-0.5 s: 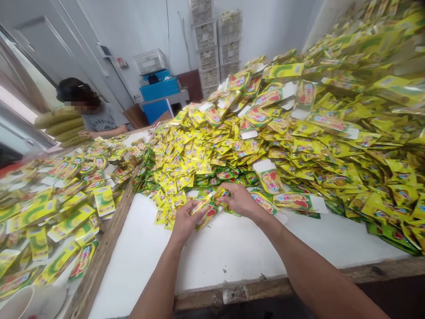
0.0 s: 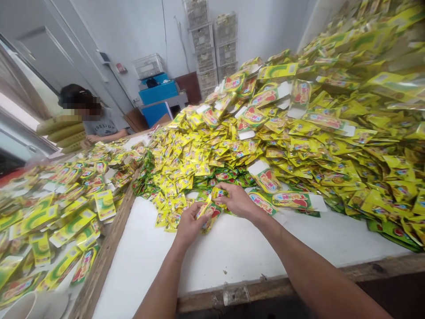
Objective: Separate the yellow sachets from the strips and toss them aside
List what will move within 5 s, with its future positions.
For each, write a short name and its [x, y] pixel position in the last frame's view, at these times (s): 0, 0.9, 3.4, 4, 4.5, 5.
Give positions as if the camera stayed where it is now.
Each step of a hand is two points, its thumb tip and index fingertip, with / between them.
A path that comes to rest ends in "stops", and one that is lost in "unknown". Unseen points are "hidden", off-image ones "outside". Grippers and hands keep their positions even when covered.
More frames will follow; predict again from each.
yellow watermelon-print carton: [262, 203] [262, 203] [191, 222] [172, 270] [160, 245] [173, 252]
small green sachets: hidden hidden [220, 216] [215, 206] [195, 203] hidden
left hand: [211, 213]/[209, 207] [208, 211]/[208, 202] [194, 209]/[190, 208] [165, 258]/[176, 240] [152, 245]/[160, 238] [172, 244]/[169, 235]
right hand: [216, 198]/[214, 197] [211, 200]/[214, 196] [223, 227]/[209, 217] [222, 213]/[219, 213] [199, 205]/[203, 208] unknown

